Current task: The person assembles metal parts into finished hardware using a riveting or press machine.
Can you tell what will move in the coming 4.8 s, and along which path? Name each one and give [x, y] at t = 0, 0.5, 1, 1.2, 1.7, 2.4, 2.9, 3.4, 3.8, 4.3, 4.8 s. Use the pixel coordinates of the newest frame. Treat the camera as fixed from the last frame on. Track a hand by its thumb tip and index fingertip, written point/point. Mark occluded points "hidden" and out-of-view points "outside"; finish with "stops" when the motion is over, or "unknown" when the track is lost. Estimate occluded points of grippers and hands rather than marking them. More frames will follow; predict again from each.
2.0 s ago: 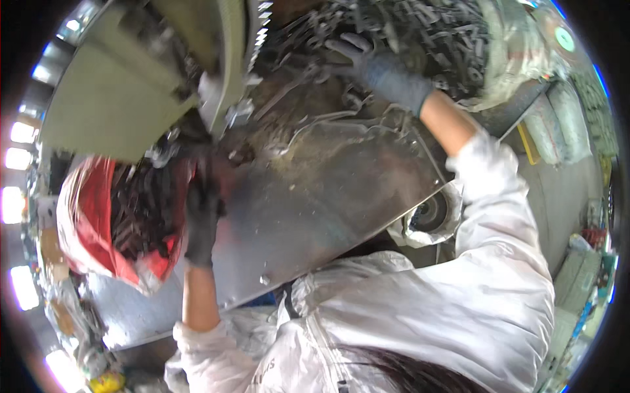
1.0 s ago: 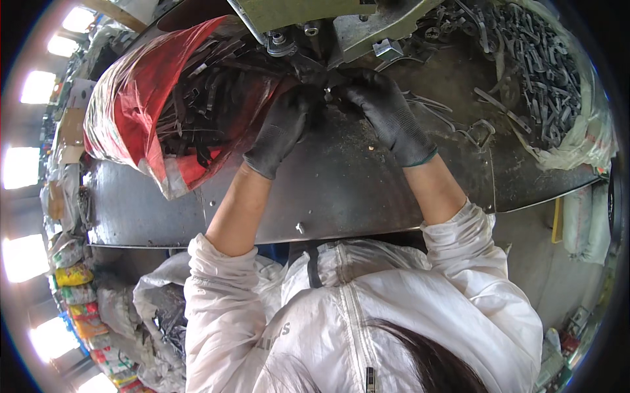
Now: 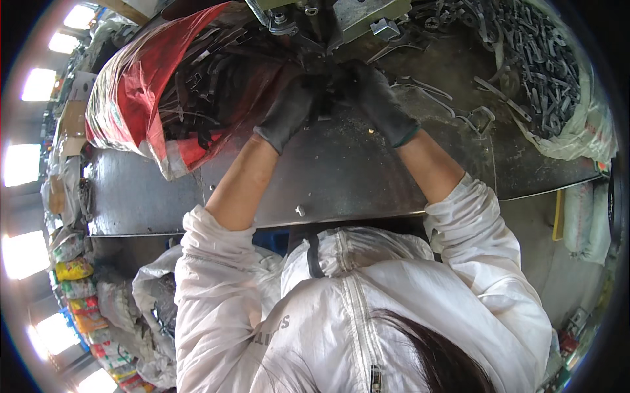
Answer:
dark metal plier handle: [323, 84] [332, 78] [330, 85] [334, 83] [280, 154] stops
dark metal plier handle: hidden hidden hidden [266, 61] [305, 87] [322, 73] [311, 78] [339, 89] [365, 117] [306, 135] [306, 135]
dark metal plier handle: hidden hidden hidden hidden hidden hidden hidden [278, 84] [378, 58] [325, 65] [314, 65]
metal lever with round disc: hidden hidden [345, 75] [348, 77] [329, 131] [329, 131] [329, 131] [329, 131] hidden hidden hidden
left hand: [335, 93]/[339, 93] [246, 133]/[246, 124] [272, 57]/[270, 41] [274, 62]/[262, 47] [310, 114]/[308, 117] [316, 94]/[324, 85] [289, 55]/[286, 44] [290, 106]/[286, 106] [364, 85]/[363, 94] [317, 84]/[324, 92] [319, 86]/[324, 82]
right hand: [343, 83]/[343, 76] [348, 75]/[347, 72] [351, 87]/[345, 84] [352, 89]/[347, 84] [411, 77]/[408, 63] [345, 78]/[345, 74] [344, 79]/[344, 72] [355, 88]/[352, 81] [382, 104]/[377, 88] [400, 78]/[394, 68] [347, 78]/[346, 68]

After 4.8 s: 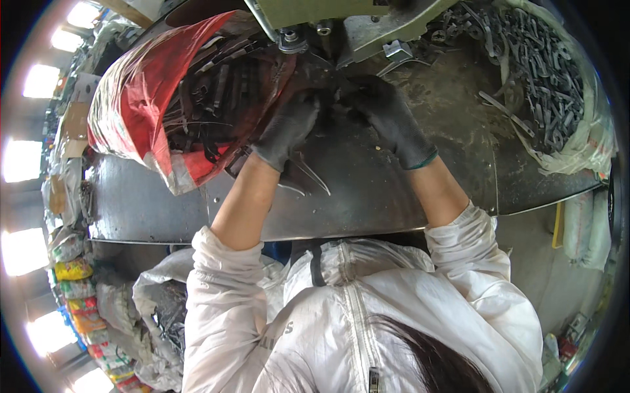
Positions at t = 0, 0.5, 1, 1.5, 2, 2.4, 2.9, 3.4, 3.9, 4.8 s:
dark metal plier handle: [320, 86] [316, 105] [338, 110] [303, 155] stops
dark metal plier handle: hidden hidden [249, 76] [246, 109] [315, 106] [331, 94] [328, 94] [344, 114] [301, 191] [301, 191]
dark metal plier handle: hidden hidden hidden hidden hidden hidden hidden [289, 104] [304, 100] [320, 86]
left hand: [322, 103]/[327, 98] [262, 77]/[248, 63] [240, 62]/[232, 55] [240, 80]/[235, 78] [318, 101]/[324, 99] [323, 111]/[323, 101] [261, 84]/[254, 64] [277, 122]/[272, 110] [324, 127]/[317, 115] [315, 109]/[322, 99]
right hand: [352, 97]/[351, 85] [352, 101]/[352, 88] [359, 110]/[357, 98] [377, 85]/[378, 71] [385, 82]/[378, 72] [352, 100]/[350, 83] [362, 95]/[361, 85] [362, 108]/[359, 99] [448, 66]/[441, 49] [355, 94]/[352, 87]

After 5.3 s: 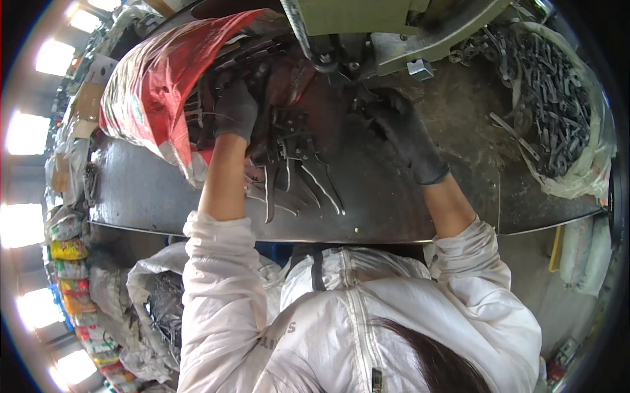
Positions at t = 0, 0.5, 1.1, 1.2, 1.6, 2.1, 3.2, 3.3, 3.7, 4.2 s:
dark metal plier handle: [345, 108] [360, 124] [362, 150] [356, 152] [333, 162] [333, 162] [333, 162] [333, 162] hidden hidden
dark metal plier handle: hidden [281, 102] [380, 113] [374, 112] [331, 106] [341, 94] [351, 124] [340, 127] hidden hidden
dark metal plier handle: hidden hidden hidden hidden hidden hidden [265, 78] [251, 85] [355, 129] [335, 114]
left hand: [249, 82]/[249, 73] [260, 84]/[277, 75] [390, 134]/[386, 132] [372, 136]/[368, 132] [335, 120]/[339, 117] [344, 113]/[350, 106] [262, 74]/[256, 65] [256, 84]/[251, 76] [361, 134]/[351, 106] [329, 140]/[331, 121]
right hand: [372, 107]/[371, 99] [375, 114]/[375, 107] [372, 112]/[365, 99] [385, 88]/[381, 77] [391, 88]/[384, 86] [373, 101]/[368, 95] [370, 111]/[367, 113] [364, 111]/[361, 113] [370, 118]/[365, 106] [500, 136]/[507, 132]

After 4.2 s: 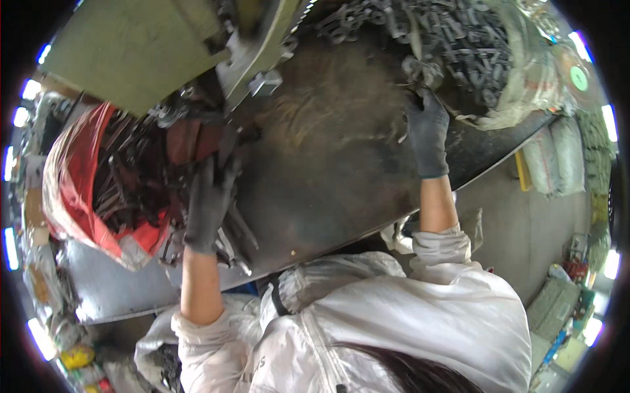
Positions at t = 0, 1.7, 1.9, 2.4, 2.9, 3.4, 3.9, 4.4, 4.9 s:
dark metal plier handle: [226, 152] [248, 159] [240, 172] hidden hidden hidden hidden hidden hidden
dark metal plier handle: hidden [151, 157] [219, 161] [256, 155] [227, 164] [227, 126] [229, 138] [235, 144] [243, 155]
metal lever with round disc: hidden hidden hidden [410, 76] [345, 83] [254, 126] [255, 127] [255, 124] [260, 132]
left hand: [231, 179]/[225, 160] [144, 160]/[140, 144] [207, 173]/[204, 156] [244, 176]/[240, 163] [225, 185]/[226, 166] [228, 157]/[232, 140] [214, 144]/[216, 136] [156, 158]/[125, 150] [133, 175]/[118, 161]
right hand: [406, 98]/[413, 90] [257, 141]/[252, 141] [255, 146]/[251, 143] [416, 86]/[415, 81] [353, 111]/[348, 93] [264, 132]/[257, 112] [269, 143]/[265, 122] [267, 141]/[264, 116] [273, 147]/[269, 130]

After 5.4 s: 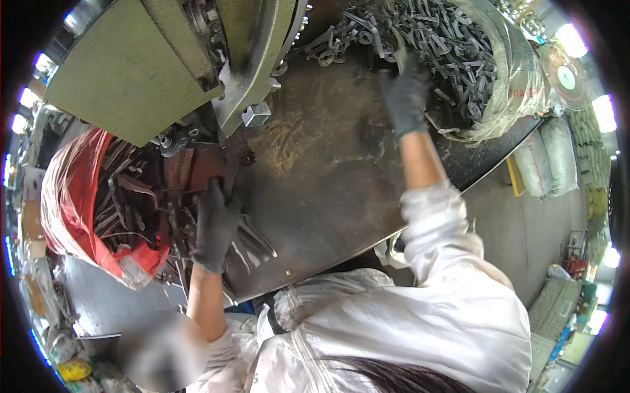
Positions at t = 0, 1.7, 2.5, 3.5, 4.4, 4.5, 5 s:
dark metal plier handle: [230, 177] [249, 168] hidden hidden hidden hidden hidden
dark metal plier handle: hidden hidden [232, 186] [226, 156] [238, 171] [240, 172] [238, 177]
left hand: [238, 190]/[229, 184] [141, 155]/[143, 160] [243, 190]/[242, 186] [232, 169]/[237, 168] [171, 256]/[166, 247] [158, 245]/[156, 239] [174, 223]/[156, 211]
right hand: [390, 68]/[414, 48] [261, 162]/[259, 148] [341, 28]/[351, 13] [270, 129]/[263, 129] [247, 151]/[245, 153] [250, 148]/[248, 151] [246, 158]/[244, 155]

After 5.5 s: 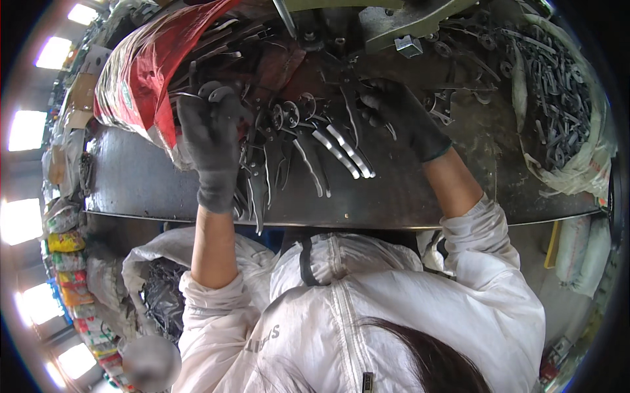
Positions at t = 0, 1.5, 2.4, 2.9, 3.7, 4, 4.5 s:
dark metal plier handle: [215, 95] [324, 76] [354, 96] [358, 108] [342, 156] [302, 139] [353, 190]
left hand: [230, 97]/[225, 91] [319, 96]/[328, 82] [188, 191]/[183, 187] [215, 173]/[218, 188] [248, 178]/[254, 171] [233, 145]/[241, 137] [290, 207]/[300, 195]
right hand: [364, 96]/[355, 92] [359, 83]/[355, 68] [365, 80]/[358, 76] [365, 90]/[359, 91] [319, 157]/[320, 145] [286, 144]/[280, 150] [336, 219]/[329, 204]

